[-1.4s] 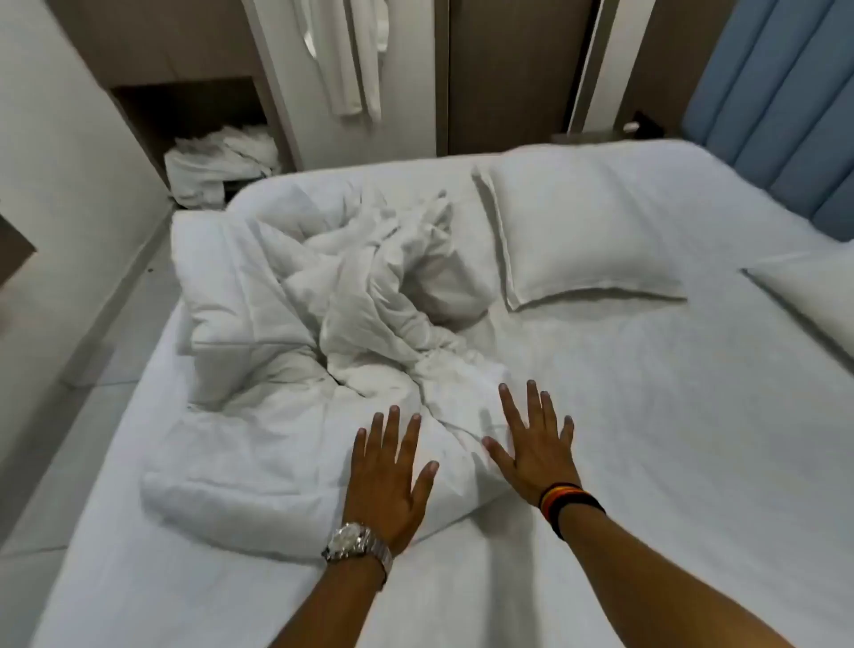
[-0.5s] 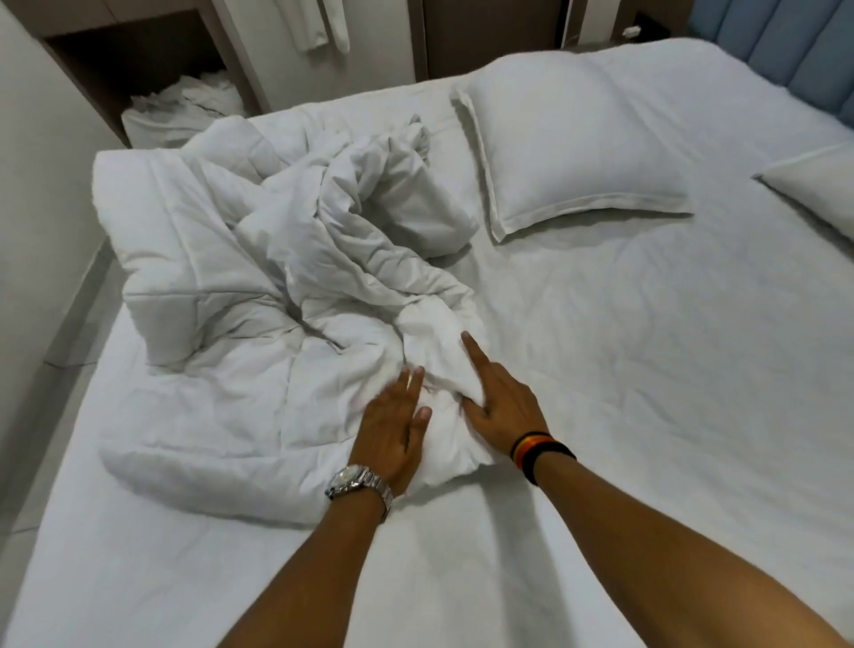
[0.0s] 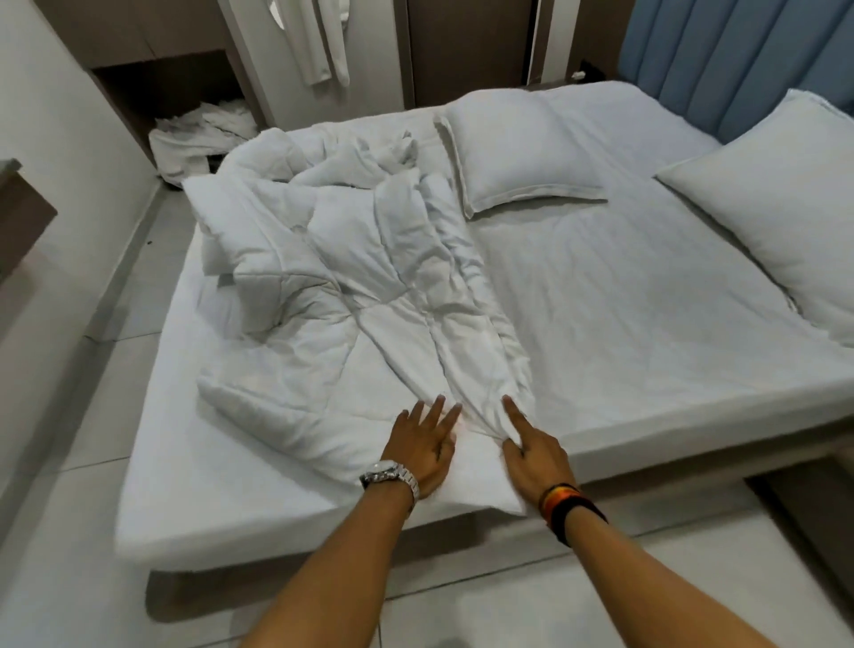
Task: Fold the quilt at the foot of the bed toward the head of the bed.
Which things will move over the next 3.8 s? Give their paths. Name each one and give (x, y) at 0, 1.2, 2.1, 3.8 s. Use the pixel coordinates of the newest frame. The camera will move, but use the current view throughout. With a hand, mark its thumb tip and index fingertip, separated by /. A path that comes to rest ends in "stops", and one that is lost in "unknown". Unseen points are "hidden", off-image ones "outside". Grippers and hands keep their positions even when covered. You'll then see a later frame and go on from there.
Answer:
white quilt: (360, 314) (344, 328) (321, 316) (241, 261)
left hand: (450, 432)/(455, 400) (269, 462)/(232, 443) (237, 334)/(213, 357) (167, 230)/(152, 244)
right hand: (508, 440)/(505, 395) (317, 461)/(339, 413) (272, 372)/(292, 338) (194, 261)/(229, 245)

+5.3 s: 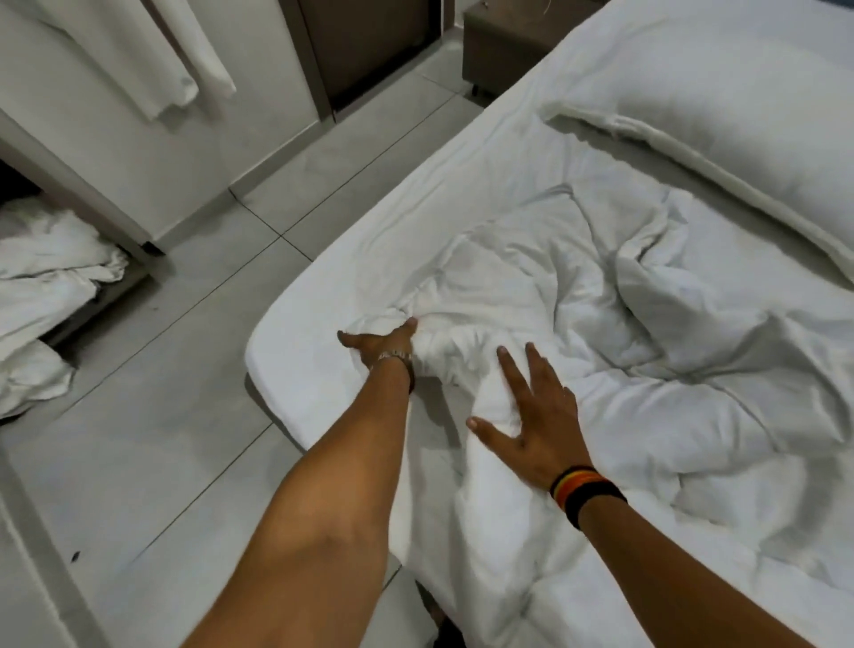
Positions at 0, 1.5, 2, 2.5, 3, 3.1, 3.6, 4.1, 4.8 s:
white quilt: (640, 428) (404, 267) (369, 274) (430, 224) (439, 225) (435, 248) (421, 231) (402, 238) (390, 268)
left hand: (407, 315)/(353, 339) (337, 215)/(329, 193) (262, 207)/(258, 167) (433, 132)/(466, 98) (429, 117)/(453, 98) (431, 132)/(448, 121) (374, 167)/(418, 156) (301, 261)/(335, 275) (390, 181)/(401, 216)
right hand: (471, 421)/(508, 348) (352, 223)/(396, 218) (310, 215)/(347, 208) (405, 191)/(443, 198) (391, 153)/(424, 173) (384, 158)/(415, 180) (300, 273)/(295, 311) (242, 285)/(228, 324) (258, 311)/(298, 316)

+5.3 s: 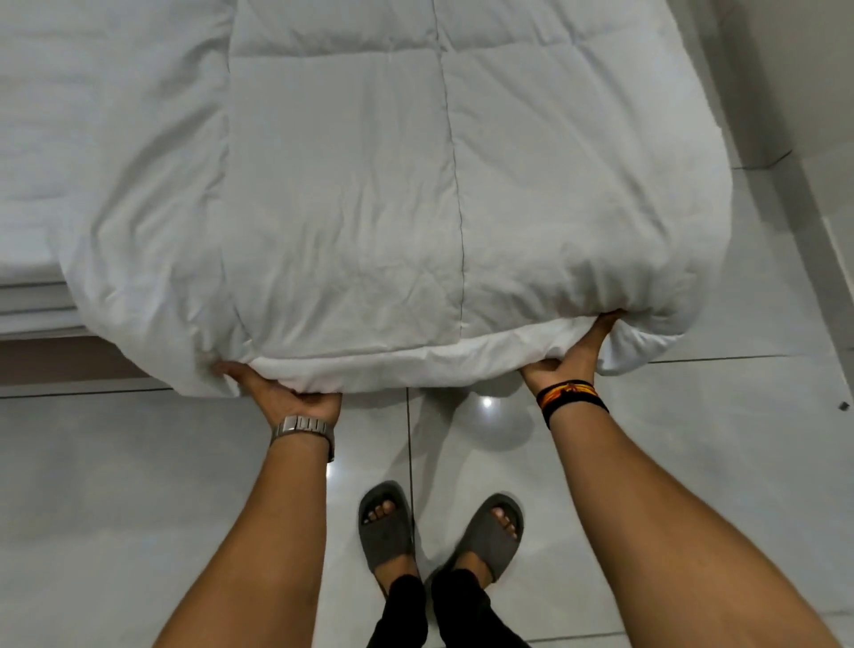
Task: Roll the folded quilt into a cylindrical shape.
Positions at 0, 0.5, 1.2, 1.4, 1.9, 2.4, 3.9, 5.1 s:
white quilt: (414, 180) (401, 28) outside outside outside outside outside outside
left hand: (224, 354)/(280, 329) (126, 369)/(29, 501) outside outside (193, 2)/(105, 83) (52, 84)/outside outside outside
right hand: (608, 299)/(551, 304) (661, 371)/(822, 431) outside outside outside/(655, 20) (568, 51)/(704, 90) outside outside

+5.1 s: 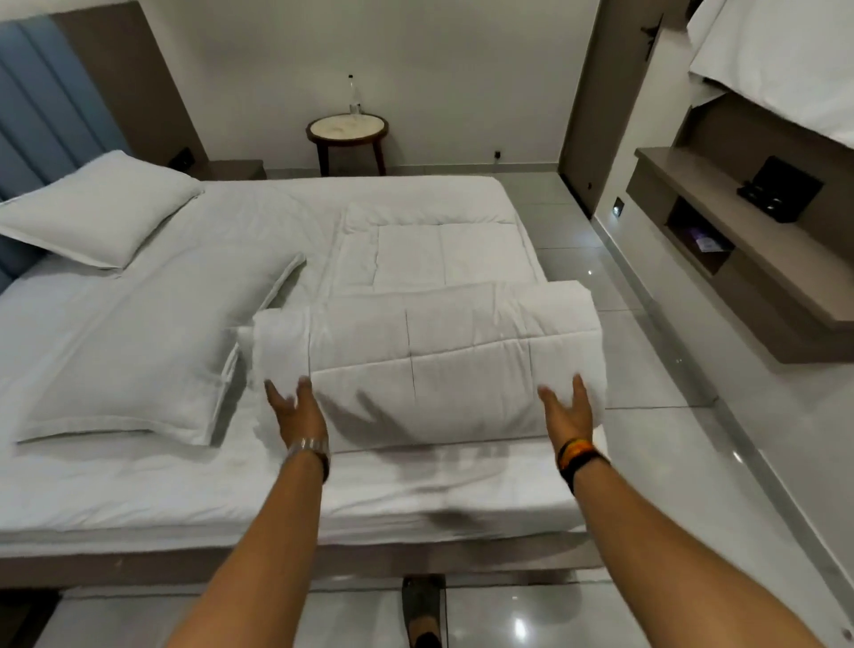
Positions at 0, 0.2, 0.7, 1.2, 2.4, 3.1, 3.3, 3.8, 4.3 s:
white quilt: (427, 341) (425, 318) (423, 320) (431, 363) (437, 323) (449, 363) (456, 373) (447, 374) (444, 365)
left hand: (304, 378)/(266, 381) (348, 385)/(304, 398) (363, 350)/(305, 380) (360, 409)/(285, 430) (361, 346)/(313, 396) (359, 383)/(291, 417) (362, 377)/(301, 388) (402, 364)/(373, 344) (389, 343)/(361, 317)
right hand: (538, 390)/(575, 377) (512, 389)/(560, 395) (487, 342)/(550, 361) (514, 396)/(584, 407) (502, 330)/(557, 371) (523, 362)/(584, 386) (527, 372)/(597, 386) (479, 376)/(486, 334) (478, 365)/(489, 328)

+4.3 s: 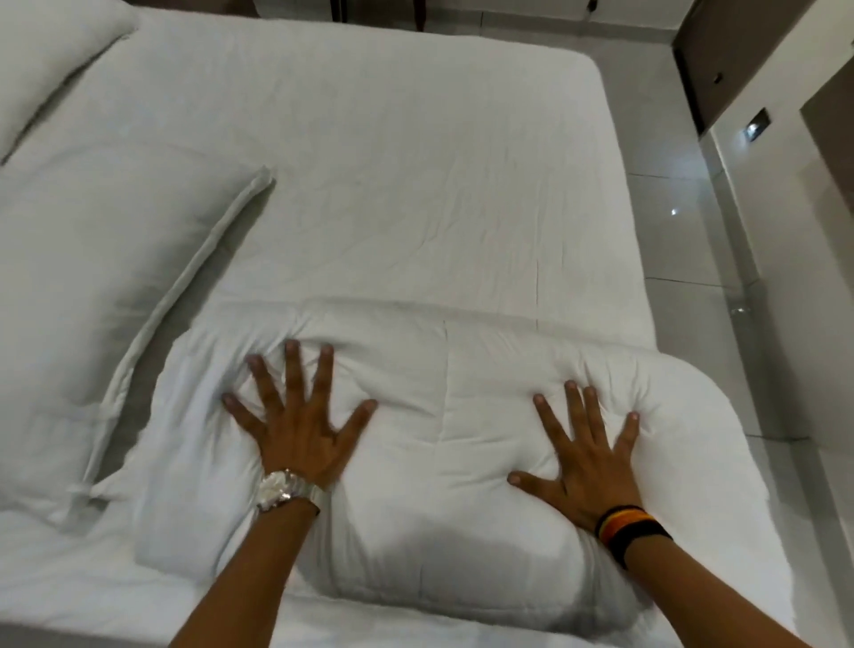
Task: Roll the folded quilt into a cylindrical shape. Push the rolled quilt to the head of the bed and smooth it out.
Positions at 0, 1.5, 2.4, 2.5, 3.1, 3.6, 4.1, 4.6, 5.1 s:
white quilt: (454, 468) (484, 506) outside outside outside outside outside outside outside
white pillow: (100, 307) (100, 307) (100, 307) (100, 307) (100, 307) (100, 307) (100, 307) (100, 324) (5, 311)
left hand: (366, 406)/(323, 352) (395, 590)/outside unknown
right hand: (512, 473)/(543, 396) (449, 388)/(429, 338) outside outside outside outside outside (24, 301)/(110, 303) outside

